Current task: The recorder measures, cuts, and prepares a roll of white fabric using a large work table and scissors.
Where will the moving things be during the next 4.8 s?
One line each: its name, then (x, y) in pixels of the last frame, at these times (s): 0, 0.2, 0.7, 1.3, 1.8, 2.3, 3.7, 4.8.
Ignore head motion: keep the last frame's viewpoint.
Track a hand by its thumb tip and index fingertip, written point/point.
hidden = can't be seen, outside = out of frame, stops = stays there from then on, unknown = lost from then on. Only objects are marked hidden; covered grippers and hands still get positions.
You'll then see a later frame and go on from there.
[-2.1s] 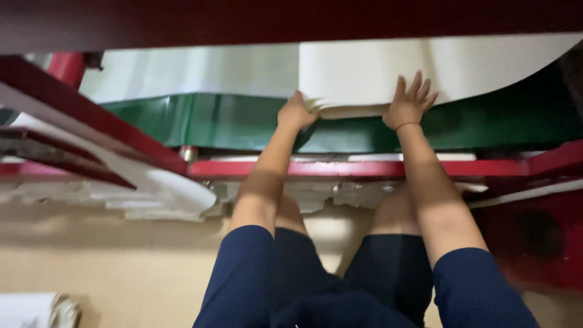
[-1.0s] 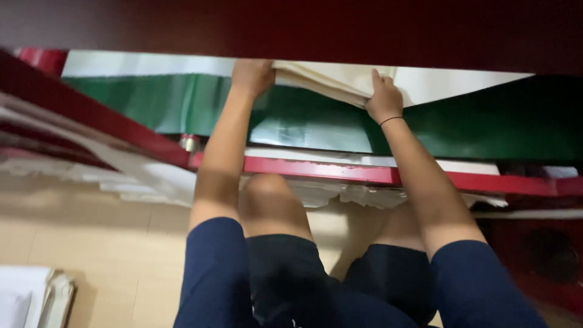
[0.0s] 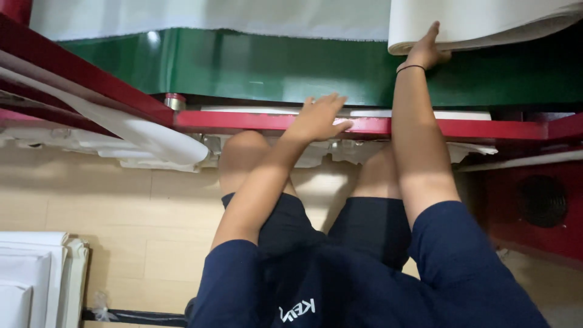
folded cream fabric: (474, 22) (464, 13) hidden hidden hidden hidden hidden hidden
left hand: (350, 123)/(345, 97) (351, 136)/(347, 116) (242, 297)/(247, 270) (73, 184)/(41, 141) (93, 171)/(72, 135) (76, 139)/(46, 111) outside/(48, 8) (89, 42)/outside
right hand: (438, 23)/(445, 34) (403, 45)/(438, 48) (239, 295)/(232, 262) (114, 178)/(103, 129) (123, 182)/(120, 131) (93, 139)/(91, 101) (130, 79)/(159, 5) outside

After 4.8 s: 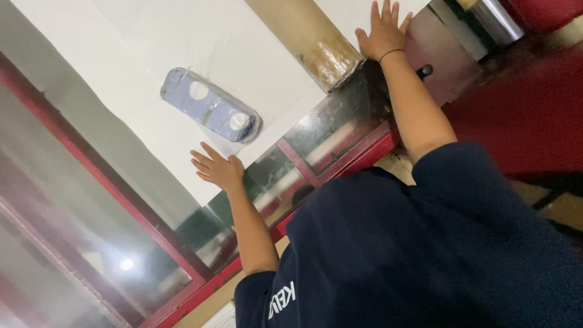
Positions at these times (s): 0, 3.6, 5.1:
large white fabric sheet: (214, 50) (210, 74) (237, 36)
blue wrapped weight with white dots: (211, 105) (211, 105) (214, 88)
left hand: (230, 158)/(200, 143) (218, 138)/(205, 133) (229, 129)/(229, 133)

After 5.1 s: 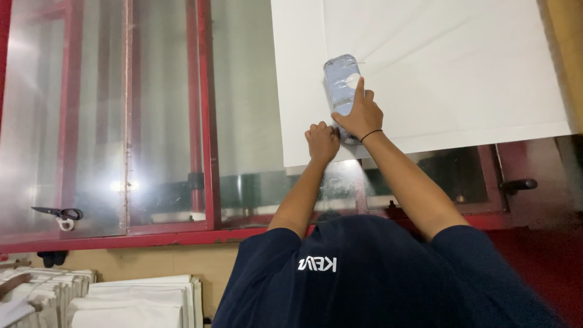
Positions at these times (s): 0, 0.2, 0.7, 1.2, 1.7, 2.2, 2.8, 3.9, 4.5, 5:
large white fabric sheet: (419, 68) (411, 73) (390, 76) (367, 79) (399, 74) (403, 77) (411, 82) (419, 92) stops
blue wrapped weight with white dots: (345, 97) (347, 98) (348, 100) (362, 98) stops
left hand: (336, 132)/(333, 135) (335, 132)/(333, 136) (333, 132)/(331, 138) (323, 141)/(321, 147) (330, 136)/(328, 143) (332, 139)/(327, 137) (337, 142)/(334, 124) (348, 144)/(344, 125) (349, 143)/(344, 124) (351, 144)/(349, 124)
right hand: (333, 117)/(365, 77) (332, 116)/(366, 79) (351, 107)/(373, 86) (402, 149)/(429, 132) (411, 146)/(437, 130) (413, 143)/(436, 129) (418, 144)/(437, 130) (420, 143)/(445, 128) (422, 140)/(445, 126) (422, 133)/(446, 128)

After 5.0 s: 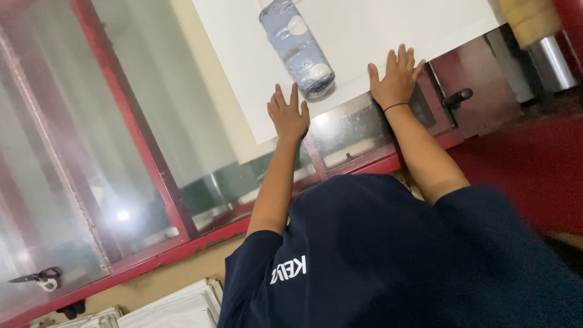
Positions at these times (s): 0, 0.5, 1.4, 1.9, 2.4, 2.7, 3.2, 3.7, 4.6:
left hand: (304, 104)/(294, 84) (305, 104)/(292, 85) (293, 101)/(269, 85) (292, 99)/(268, 82) (294, 98)/(270, 81) stops
right hand: (370, 66)/(392, 51) (362, 73)/(391, 51) (343, 83)/(344, 50) (343, 80)/(344, 49) (346, 80)/(346, 47) (347, 80)/(346, 47) (347, 80)/(347, 48) (348, 77)/(348, 45) (325, 103)/(343, 76)

